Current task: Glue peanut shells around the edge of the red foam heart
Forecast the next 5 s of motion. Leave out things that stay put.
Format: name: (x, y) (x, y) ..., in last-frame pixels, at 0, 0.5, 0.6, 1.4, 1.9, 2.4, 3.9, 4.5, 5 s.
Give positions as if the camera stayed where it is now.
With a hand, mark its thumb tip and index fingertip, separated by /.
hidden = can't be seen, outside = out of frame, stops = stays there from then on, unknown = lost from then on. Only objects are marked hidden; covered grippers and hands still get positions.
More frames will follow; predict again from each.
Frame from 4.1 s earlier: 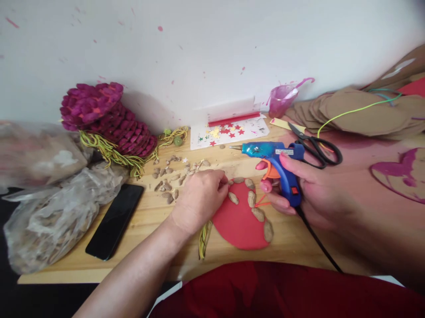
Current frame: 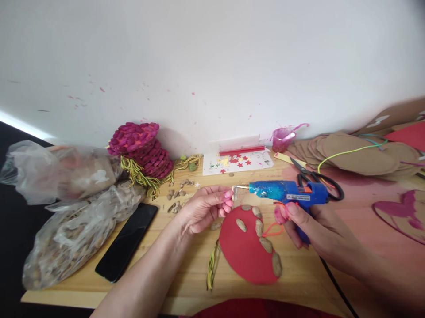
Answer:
blue hot glue gun: (293, 194) (293, 194) (293, 194) (292, 192) (289, 203) (289, 204) (288, 202) (277, 200) (273, 202)
peanut shell: (234, 193) (234, 192) (233, 192) (233, 190) (231, 190) (232, 191) (230, 188) (238, 207) (238, 208)
left hand: (235, 194)/(231, 198) (234, 193)/(230, 197) (234, 192)/(230, 196) (232, 191)/(229, 195) (232, 188)/(227, 196) (231, 190)/(228, 196) (229, 188)/(227, 194) (230, 210)/(234, 211) (232, 212)/(234, 213)
right hand: (285, 203)/(284, 224) (284, 202)/(285, 225) (284, 202)/(284, 225) (286, 201)/(297, 237) (283, 213)/(295, 240) (281, 214)/(297, 243) (278, 213)/(295, 238) (271, 195)/(265, 212) (265, 200)/(259, 210)

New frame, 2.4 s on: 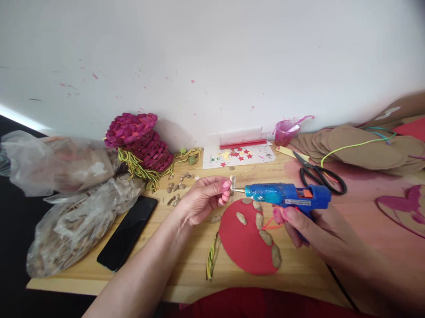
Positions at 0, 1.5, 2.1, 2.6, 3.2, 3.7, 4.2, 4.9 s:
blue hot glue gun: (292, 198) (291, 196) (279, 194) (274, 196) stops
peanut shell: (232, 184) (231, 181) (238, 201) stops
left hand: (232, 183)/(228, 189) (230, 181)/(228, 188) (230, 203)/(235, 204) (232, 205)/(234, 207) (231, 204)/(234, 205) (231, 205)/(234, 203) (225, 199)/(230, 200) (232, 202)/(236, 204)
right hand: (283, 207)/(298, 236) (280, 207)/(296, 232) (273, 188)/(266, 206) (266, 194)/(260, 204) (267, 195)/(261, 208) (266, 196)/(258, 204) stops

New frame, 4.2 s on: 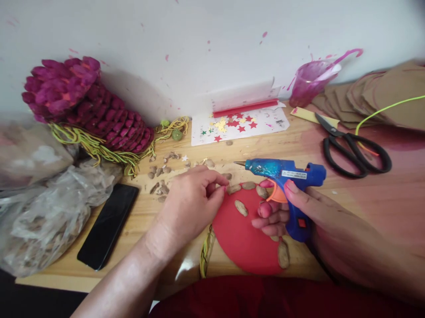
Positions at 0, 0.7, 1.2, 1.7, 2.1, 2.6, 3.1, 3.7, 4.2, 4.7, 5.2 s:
blue hot glue gun: (288, 182) (288, 182) (287, 182) (288, 182) (288, 182) (290, 182) (292, 184) (288, 184) (286, 182) (293, 174) (313, 161)
left hand: (220, 187)/(227, 187) (229, 189)/(234, 191) (228, 189)/(233, 191) (228, 190)/(233, 191) (228, 189)/(232, 192) (231, 188)/(235, 187) (219, 208)/(236, 189) (223, 208)/(240, 193) (236, 207)/(241, 192) (237, 205)/(239, 192) (230, 205)/(241, 190)
right hand: (279, 185)/(263, 191) (281, 183)/(264, 191) (279, 185)/(265, 192) (276, 185)/(266, 192) (278, 182)/(270, 194) (278, 181)/(269, 191) (283, 181)/(272, 188) (279, 184)/(270, 191) (276, 185)/(268, 192) (285, 177)/(276, 182) (304, 154)/(287, 157)

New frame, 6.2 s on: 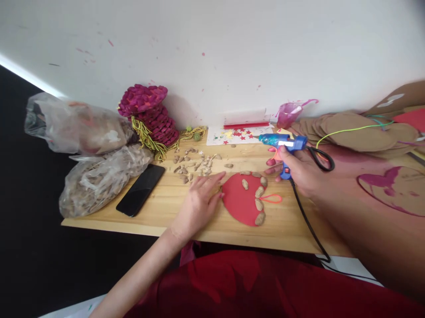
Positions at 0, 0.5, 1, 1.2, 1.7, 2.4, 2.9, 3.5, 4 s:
peanut shell: (224, 178) (215, 182) (215, 182) (215, 182) (215, 182) (216, 181) (215, 180) (219, 181) (219, 181)
left hand: (217, 190)/(222, 173) (209, 182)/(211, 183) (252, 185)/(253, 173) (256, 180)/(258, 179) (209, 178)/(214, 176) (212, 181)/(216, 179) (211, 181)/(214, 177) (214, 180)/(216, 181) (214, 179)/(216, 182)
right hand: (275, 145)/(271, 151) (287, 135)/(275, 145) (282, 147)/(266, 154) (282, 149)/(266, 156) (289, 144)/(271, 152) (286, 145)/(270, 153) stops

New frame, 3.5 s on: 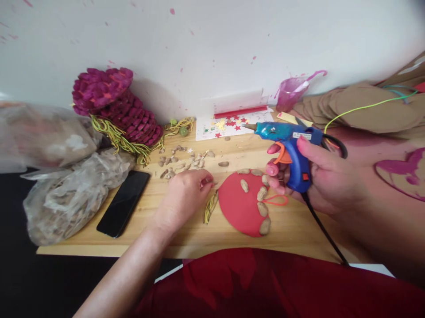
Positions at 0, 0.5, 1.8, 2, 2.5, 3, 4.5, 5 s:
blue hot glue gun: (292, 144) (291, 144) (291, 157) (290, 156) (288, 157) (288, 157) (287, 157) (288, 162)
peanut shell: (214, 184) (214, 183) (228, 155) (228, 156) (228, 156) (229, 156) (227, 155) (224, 152)
left hand: (208, 184)/(211, 184) (208, 182)/(211, 185) (228, 156)/(224, 160) (228, 156)/(224, 160) (228, 157)/(225, 160) (228, 156)/(226, 160) (226, 157)/(224, 160) (224, 153)/(219, 158)
right hand: (292, 138)/(272, 145) (293, 139)/(275, 149) (285, 167)/(291, 196) (283, 167)/(292, 199) (281, 169)/(287, 192) (280, 166)/(289, 191) (278, 169)/(289, 193) (278, 174)/(282, 193)

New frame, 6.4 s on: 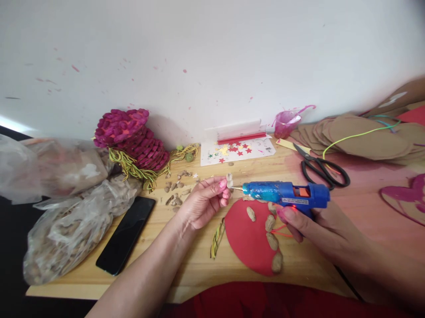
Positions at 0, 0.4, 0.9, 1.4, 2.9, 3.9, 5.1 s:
blue hot glue gun: (290, 195) (291, 196) (289, 196) (282, 189) (277, 189) stops
peanut shell: (229, 180) (229, 180) (229, 181) (239, 200) stops
left hand: (229, 184)/(224, 188) (229, 183)/(225, 187) (229, 184)/(227, 186) (234, 204)/(235, 202) (232, 202)/(236, 204) (228, 208)/(235, 200) (228, 214)/(240, 200)
right hand: (280, 210)/(299, 236) (280, 212)/(297, 234) (281, 209)/(297, 231) (280, 182)/(270, 204) (276, 188)/(262, 200) (273, 188)/(263, 199) (274, 186)/(260, 190)

